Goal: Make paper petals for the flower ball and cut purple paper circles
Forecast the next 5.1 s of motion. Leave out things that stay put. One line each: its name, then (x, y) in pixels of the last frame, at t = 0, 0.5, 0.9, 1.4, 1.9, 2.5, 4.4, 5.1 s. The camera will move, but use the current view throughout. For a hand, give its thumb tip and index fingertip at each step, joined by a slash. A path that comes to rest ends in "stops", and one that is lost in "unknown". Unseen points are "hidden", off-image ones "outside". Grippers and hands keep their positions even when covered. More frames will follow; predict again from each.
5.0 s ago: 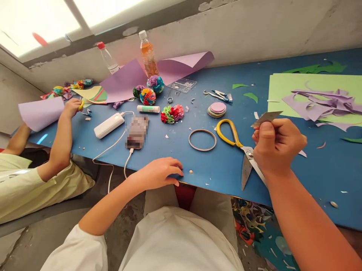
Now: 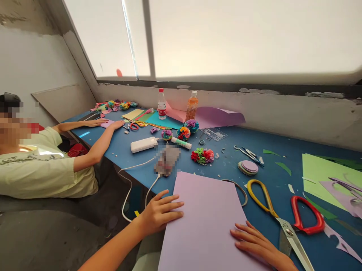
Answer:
purple paper sheet: (205, 224) (220, 212) (222, 206) (235, 219) (225, 207) (220, 206) (214, 201) (214, 199)
large red and yellow scissors: (286, 226) (278, 220) (292, 228) (313, 241) stops
gray ring: (234, 193) (235, 195) (263, 200) (309, 209) stops
left hand: (171, 214)/(183, 213) (179, 201)/(178, 208) (181, 199)/(179, 206) (188, 208)/(191, 198) (191, 205)/(186, 186) (195, 203)/(190, 186) (194, 208)/(190, 187) (188, 212)/(188, 189)
right hand: (242, 263)/(228, 241) (249, 205)/(242, 196) unknown

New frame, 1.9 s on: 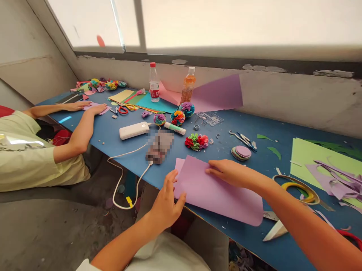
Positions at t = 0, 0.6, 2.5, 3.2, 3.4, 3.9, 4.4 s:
purple paper sheet: (218, 192) (212, 190) (206, 186) (207, 184) (207, 187) (208, 179) (206, 178)
left hand: (184, 192)/(179, 173) (188, 189)/(183, 172) (187, 194)/(183, 173) (180, 197)/(181, 174) (181, 197)/(181, 175) (182, 182)/(186, 170) (179, 196)/(181, 185)
right hand: (203, 164)/(209, 172) (188, 161)/(200, 169) (189, 161)/(195, 162) (210, 219)/(205, 209) (252, 244)/(233, 226) (224, 216)/(220, 204) (219, 211)/(213, 199)

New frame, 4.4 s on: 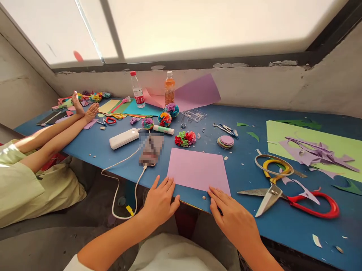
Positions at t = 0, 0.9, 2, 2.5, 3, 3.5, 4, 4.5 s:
purple paper sheet: (198, 171) (190, 183) (191, 191) (191, 192) (193, 189) (192, 185) (194, 173) (194, 176)
left hand: (176, 193)/(177, 182) (172, 214)/(177, 216) (171, 190)/(178, 185) (172, 189)/(180, 187) (187, 212)/(186, 191) (178, 202)/(183, 198) (185, 186)/(189, 178) (187, 218)/(181, 184)
right hand: (214, 199)/(208, 189) (198, 206)/(187, 202) (215, 196)/(206, 181) (214, 194)/(206, 180) (197, 209)/(189, 205) (198, 204)/(193, 203) (200, 186)/(193, 185) (215, 203)/(205, 191)

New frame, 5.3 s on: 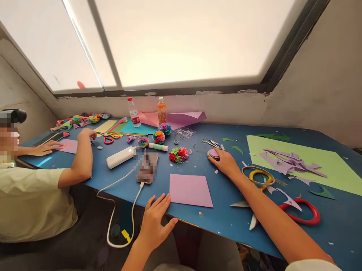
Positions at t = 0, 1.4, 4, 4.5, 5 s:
purple paper sheet: (190, 190) (190, 190) (188, 175) (187, 179) (184, 177)
stack of paper circles: (213, 154) (111, 146) hidden hidden hidden
left hand: (172, 217)/(170, 197) (111, 139)/(108, 137) (177, 195)/(172, 193) unknown
right hand: (207, 153)/(211, 145) (215, 162)/(217, 153) unknown

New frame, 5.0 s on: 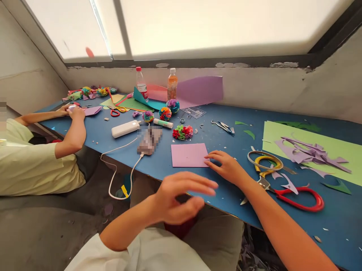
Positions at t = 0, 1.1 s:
left hand: (204, 199)/(208, 189) (165, 151)/(172, 146)

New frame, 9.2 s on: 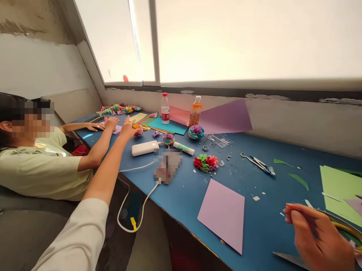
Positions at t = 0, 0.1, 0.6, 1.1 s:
orange multicolored paper flower ball: (137, 131) (134, 122) hidden hidden
left hand: (141, 125)/(139, 121) (142, 126)/(141, 123) (218, 180)/(217, 177) (224, 189)/(224, 181)
right hand: (290, 211)/(283, 204) (285, 209)/(279, 203) (247, 204)/(244, 205) (224, 220)/(223, 196)

